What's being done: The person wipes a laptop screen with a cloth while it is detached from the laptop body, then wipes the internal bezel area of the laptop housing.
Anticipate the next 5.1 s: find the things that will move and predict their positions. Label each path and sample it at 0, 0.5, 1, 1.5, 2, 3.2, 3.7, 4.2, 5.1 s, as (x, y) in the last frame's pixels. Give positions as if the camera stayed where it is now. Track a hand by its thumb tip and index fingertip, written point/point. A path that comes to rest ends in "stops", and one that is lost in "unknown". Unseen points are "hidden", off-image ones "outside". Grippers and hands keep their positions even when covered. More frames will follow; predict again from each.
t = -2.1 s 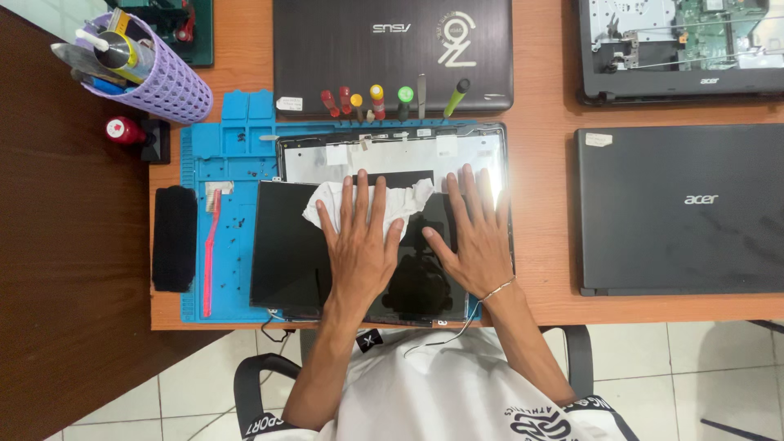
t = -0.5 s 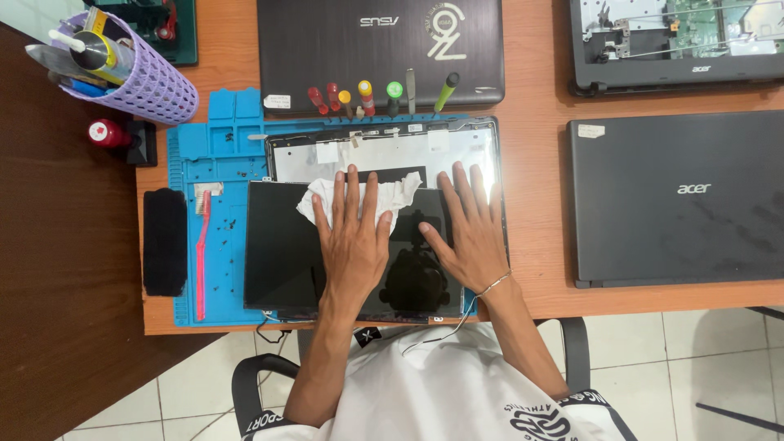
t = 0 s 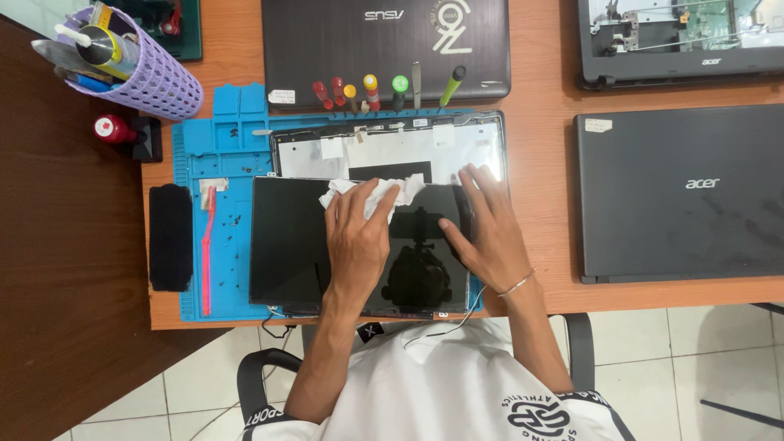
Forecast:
white wiping cloth: (371, 196) (422, 203) (425, 206) (424, 212) (424, 203) (432, 189) (425, 202) (431, 189) (420, 188)
left hand: (384, 212)/(395, 185) (411, 216)/(422, 196) (439, 230)/(447, 202) (431, 238)/(458, 209) (431, 226)/(456, 199) (443, 203)/(466, 186) (437, 216)/(449, 192) (436, 215)/(461, 188) (423, 205)/(445, 176)
right hand: (444, 224)/(464, 173) (459, 241)/(474, 183) (459, 239)/(474, 181) (458, 248)/(479, 175) stops

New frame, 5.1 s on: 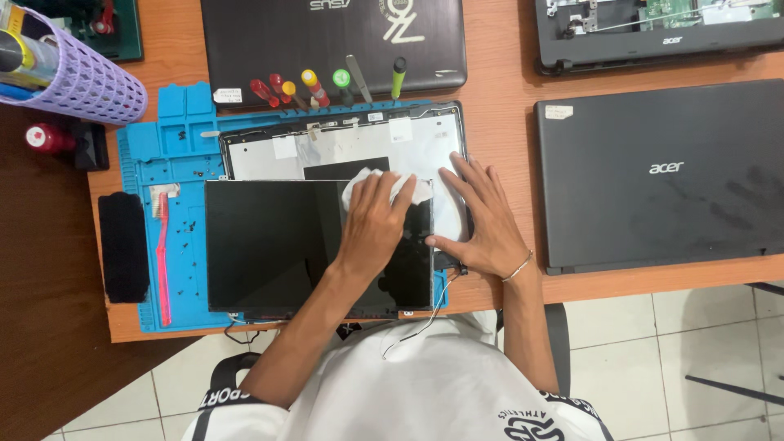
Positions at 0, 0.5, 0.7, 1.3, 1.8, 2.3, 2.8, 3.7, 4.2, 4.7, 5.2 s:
white wiping cloth: (387, 189) (390, 187) (389, 196) (403, 190) (392, 227) (399, 244) (396, 245) (399, 241) (401, 263) (403, 293) (409, 300)
left hand: (392, 205)/(411, 175) (405, 210)/(417, 179) (397, 213)/(414, 188) (409, 211)/(429, 185) (398, 245)/(421, 229) (404, 263)/(427, 245) (400, 263)/(425, 247) (406, 256)/(419, 239) (403, 279)/(419, 261) (412, 314)/(427, 299) (418, 322)/(433, 307)
right hand: (423, 247)/(443, 171) (425, 246)/(444, 171) (423, 247)/(443, 171) (426, 246)/(445, 171) (435, 235)/(440, 180) (442, 224)/(436, 188) (445, 217)/(434, 186) (434, 231)/(436, 186) stops

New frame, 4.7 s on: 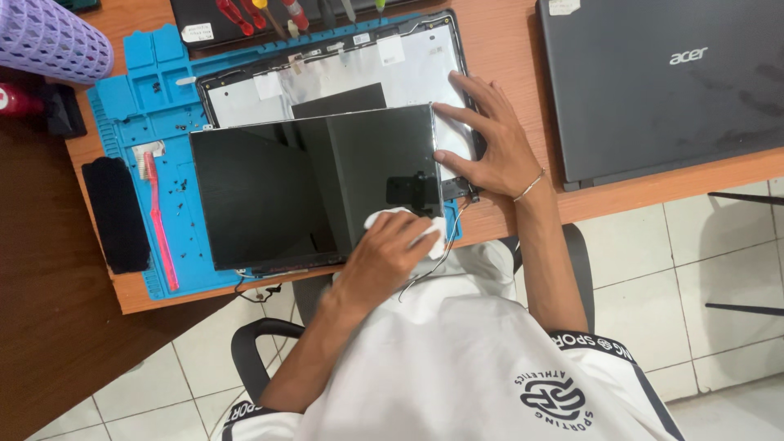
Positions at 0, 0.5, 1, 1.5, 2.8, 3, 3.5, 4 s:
white wiping cloth: (408, 229) (415, 236) (400, 182) (381, 127) (380, 126) (376, 132) (372, 133) (315, 151)
black laptop screen panel: (320, 187) (319, 186) (316, 187) (311, 186) (307, 184) (307, 184) (308, 187) (305, 197)
left hand: (419, 250)/(434, 233) (427, 258)/(441, 240) (398, 195)/(423, 177) (387, 143)/(403, 113) (391, 135)/(402, 107) (382, 146)/(395, 116) (384, 151)/(389, 121) (328, 156)/(326, 134)
right hand: (438, 158)/(435, 108) (437, 157)/(434, 107) (439, 152)/(435, 105) (438, 151)/(434, 105) (430, 163)/(429, 104) (430, 163)/(429, 104) (431, 164)/(427, 105) (412, 162)/(401, 104)

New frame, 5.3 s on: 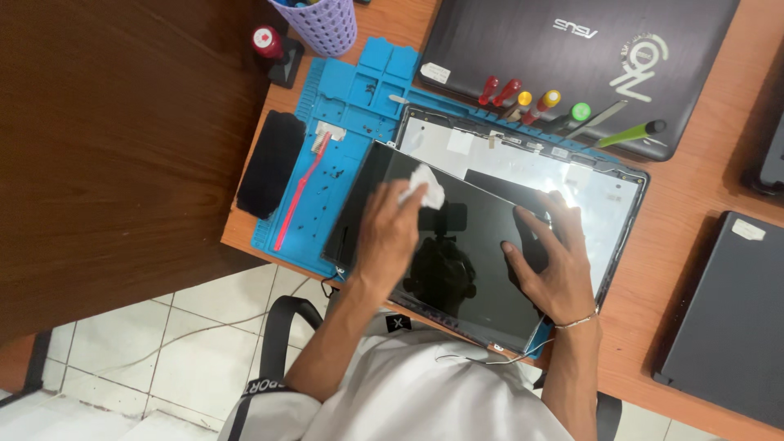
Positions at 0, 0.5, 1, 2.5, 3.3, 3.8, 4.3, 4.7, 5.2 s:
white wiping cloth: (419, 187) (371, 175) (414, 211) (374, 220) (396, 239) (352, 231) (384, 249) (409, 281) (395, 273)
left hand: (413, 206)/(425, 185) (367, 191)/(371, 170) (402, 237)/(418, 209) (370, 240)/(378, 218) (388, 256)/(398, 236) (352, 250)/(355, 229) (377, 266)/(385, 247) (400, 297)/(408, 279) (399, 289)/(396, 278)

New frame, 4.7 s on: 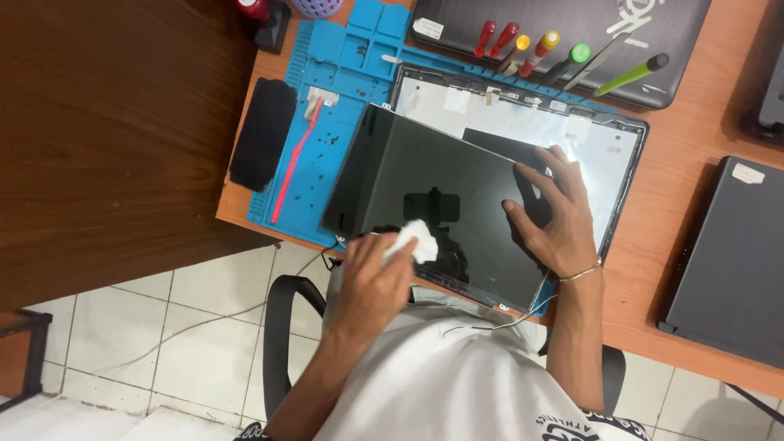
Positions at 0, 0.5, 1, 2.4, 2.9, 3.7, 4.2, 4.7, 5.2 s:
white wiping cloth: (414, 243) (399, 235) (403, 235) (398, 248) (391, 248) (330, 220) (324, 213) (327, 206) (369, 188)
left hand: (405, 260)/(413, 240) (404, 251)/(400, 240) (407, 245)/(411, 227) (395, 269)/(420, 251) (389, 272)/(412, 257) (336, 231)/(332, 217) (329, 223)/(326, 214) (330, 215)/(331, 204) (370, 197)/(373, 187)

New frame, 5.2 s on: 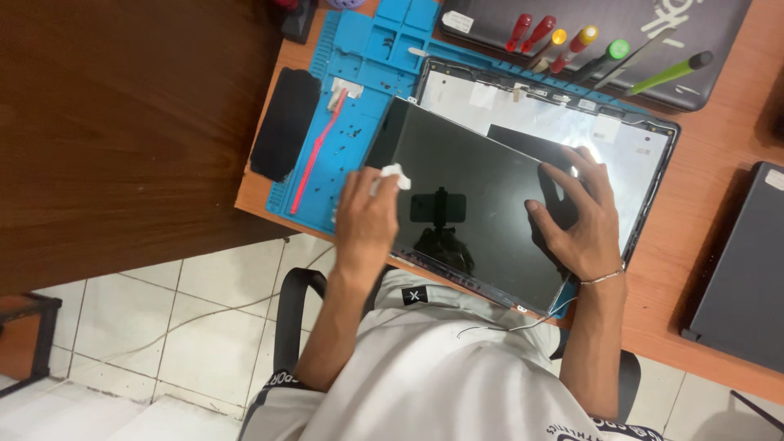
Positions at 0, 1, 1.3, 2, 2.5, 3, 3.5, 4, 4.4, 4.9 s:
white wiping cloth: (391, 179) (439, 244) (525, 253) (551, 294) (562, 304) (539, 304) (534, 309) (526, 305) (502, 296) (512, 300)
black laptop screen panel: (463, 203) (471, 202) (482, 207) (491, 211) (492, 212) (493, 209) (483, 211) (489, 207) (488, 203) (484, 195)
left hand: (392, 188)/(395, 178) (434, 257)/(449, 240) (512, 262)/(538, 252) (542, 303)/(568, 300) (562, 317)/(582, 312) (535, 315)/(557, 311) (529, 317)/(552, 315) (515, 311)/(547, 309) (497, 305)/(520, 297) (511, 309)/(525, 295)
right hand: (529, 206)/(544, 168) (564, 226)/(589, 190) (583, 256)/(607, 229) (600, 255)/(615, 228) (603, 256)/(616, 228) (602, 252)/(615, 227) (591, 248)/(604, 223) (596, 247)/(608, 223) stops

